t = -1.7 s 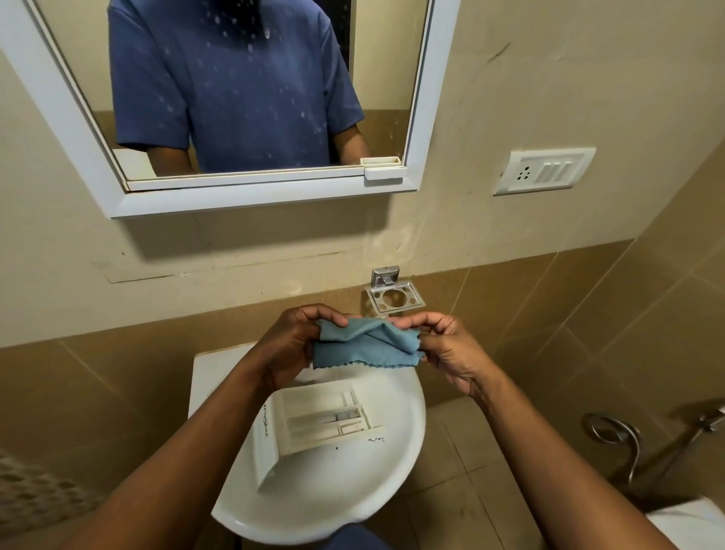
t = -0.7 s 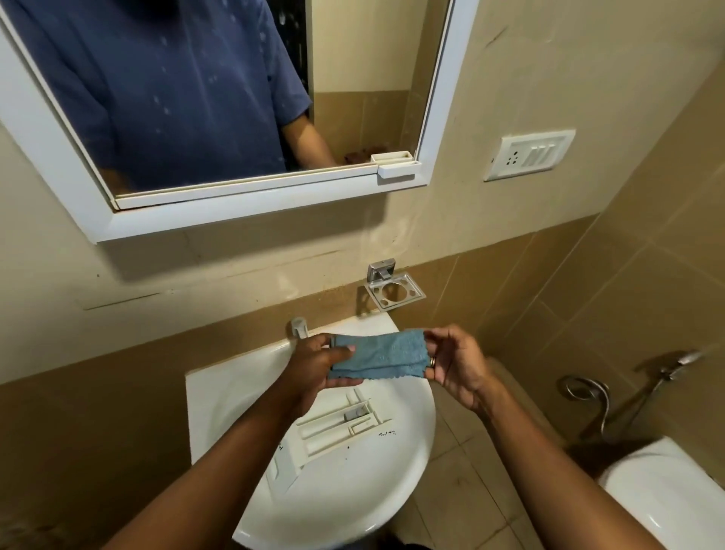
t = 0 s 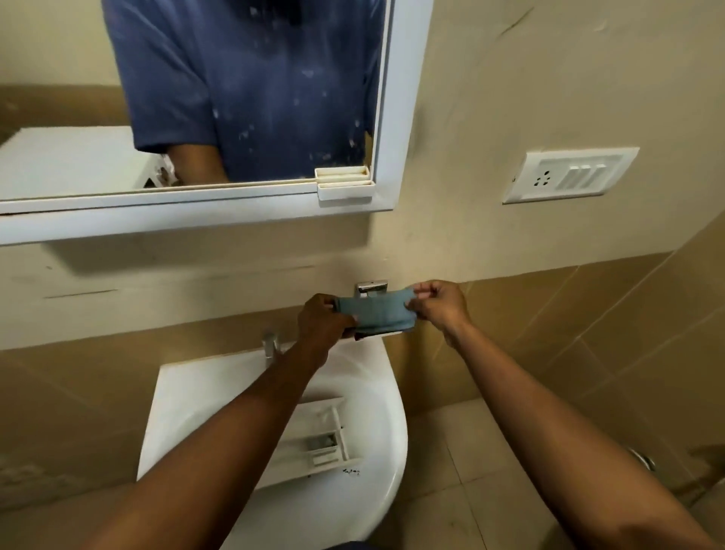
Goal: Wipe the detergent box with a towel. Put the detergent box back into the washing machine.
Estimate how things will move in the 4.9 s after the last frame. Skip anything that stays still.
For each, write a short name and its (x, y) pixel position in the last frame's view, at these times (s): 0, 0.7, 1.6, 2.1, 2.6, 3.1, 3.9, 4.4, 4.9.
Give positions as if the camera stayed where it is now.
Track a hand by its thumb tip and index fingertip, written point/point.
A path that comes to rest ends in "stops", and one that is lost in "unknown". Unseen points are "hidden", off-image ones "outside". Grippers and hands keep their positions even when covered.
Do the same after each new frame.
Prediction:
small blue towel: (377, 312) (360, 320) (345, 330) (345, 330) (345, 330) (345, 330) hidden hidden hidden
white detergent drawer: (304, 443) (304, 443) (284, 446) (255, 464) (168, 488) outside hidden hidden hidden
left hand: (359, 324)/(340, 306) (248, 353)/(254, 352) (225, 439)/(216, 450) (181, 465)/(178, 478) (53, 545)/outside outside unknown
right hand: (405, 303)/(411, 293) (394, 319)/(392, 307) (341, 440)/(333, 427) (238, 507)/(263, 534) (158, 529)/(194, 549) outside unknown

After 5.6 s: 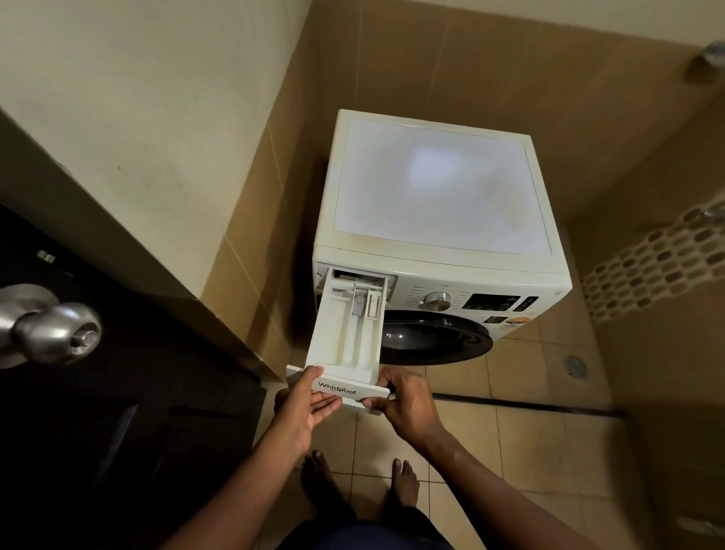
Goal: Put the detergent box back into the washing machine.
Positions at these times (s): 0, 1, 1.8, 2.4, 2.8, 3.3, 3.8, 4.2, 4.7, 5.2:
white detergent drawer: (347, 337) (351, 325) (351, 308) (353, 306) (355, 293) (356, 285) (358, 284) (357, 284) (354, 301) (353, 310)
left hand: (326, 374)/(323, 379) (336, 356)/(335, 364) (343, 340)/(340, 342) (342, 338)/(344, 340) (351, 302)/(350, 306) (349, 288)/(350, 283) (359, 273)/(353, 278) (361, 276)/(351, 282) (359, 310)/(351, 318) (356, 339)/(348, 335)
right hand: (369, 405)/(380, 398) (378, 386)/(392, 380) (417, 291)/(399, 265) (405, 284)/(393, 266) (406, 286)/(393, 267) (419, 282)/(392, 264) stops

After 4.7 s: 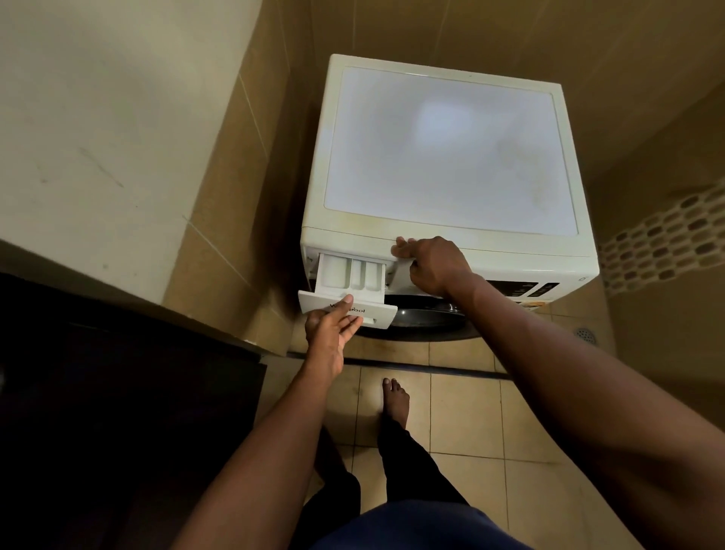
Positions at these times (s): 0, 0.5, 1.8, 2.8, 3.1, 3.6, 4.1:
white detergent drawer: (349, 289) (349, 299) (351, 272) (349, 298) (350, 298) (349, 296) (352, 271)
left hand: (354, 302)/(347, 307) (351, 334)/(343, 329) (349, 266)/(346, 266) (346, 338)/(337, 337) (347, 340)/(336, 338) (344, 328)/(337, 328) (352, 264)/(342, 270)

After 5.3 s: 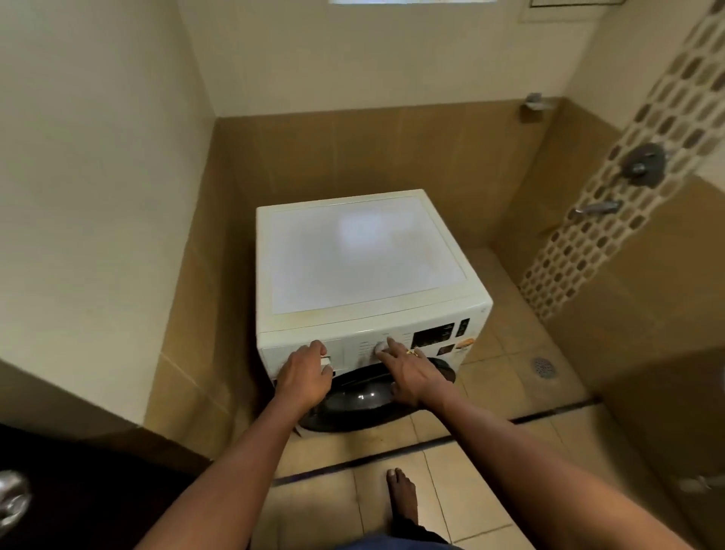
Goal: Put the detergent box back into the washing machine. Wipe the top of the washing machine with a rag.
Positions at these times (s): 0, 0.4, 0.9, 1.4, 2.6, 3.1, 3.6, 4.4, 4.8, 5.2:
red and white checkered rag: hidden hidden hidden hidden outside outside outside (647, 108) (578, 186) (459, 261)
left hand: (330, 365)/(323, 350) (413, 350)/(407, 332) (538, 312)/(526, 295) (545, 261)/(536, 244) (547, 8)/outside outside outside (636, 93)/(627, 100) (568, 181)/(571, 181) (430, 249)/(429, 262)
right hand: (394, 387)/(381, 349) (487, 379)/(475, 347) (589, 329)/(573, 302) (588, 278)/(575, 259) outside outside outside (642, 41)/(652, 56) (578, 171)/(562, 178) (451, 251)/(453, 256)

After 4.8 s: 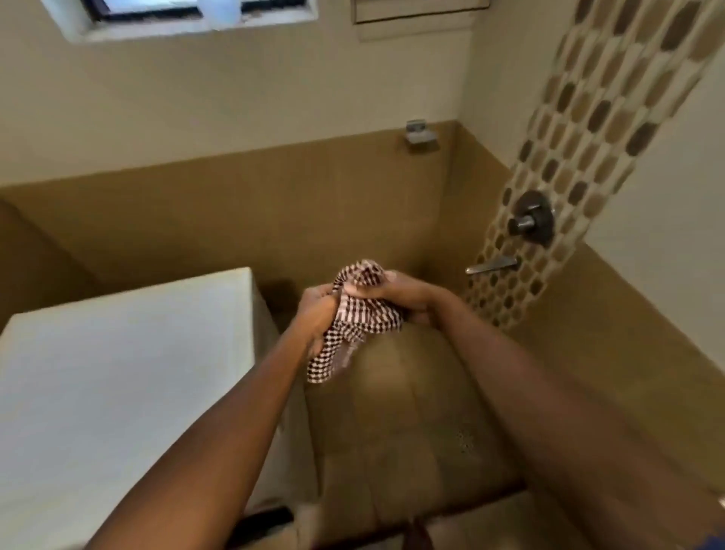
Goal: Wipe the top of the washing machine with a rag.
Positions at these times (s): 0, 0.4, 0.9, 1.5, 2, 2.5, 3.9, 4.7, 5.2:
red and white checkered rag: (353, 315) (112, 478) outside outside outside outside (87, 478) outside (8, 371)
left hand: (354, 299)/(359, 299) (110, 433)/(111, 453) outside outside outside outside (47, 502)/(73, 460) outside outside
right hand: (348, 296)/(346, 294) (113, 453)/(128, 453) outside outside outside outside (77, 515)/(104, 461) outside outside/(11, 367)

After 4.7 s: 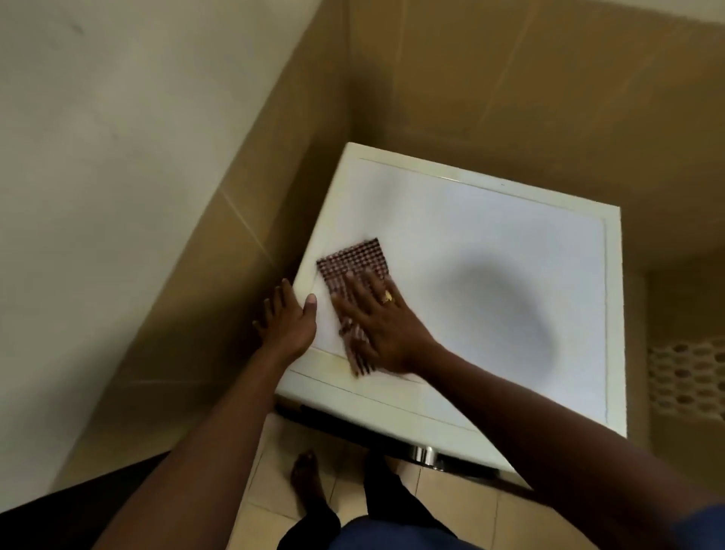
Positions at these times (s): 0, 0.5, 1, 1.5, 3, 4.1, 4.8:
red and white checkered rag: (356, 289) (376, 230) (381, 184) (427, 182) (566, 365) (362, 388) (615, 469)
left hand: (311, 296)/(283, 281) (320, 289)/(282, 281) (358, 246)/(322, 226) (367, 252)/(321, 226) (436, 316)/(437, 268) (339, 438)/(352, 388) (616, 502)/(595, 464)
right hand: (349, 333)/(341, 290) (355, 262)/(364, 221) (356, 205)/(369, 172) (402, 196)/(418, 167) (528, 394)/(554, 352) (352, 448)/(344, 396) (618, 503)/(617, 478)

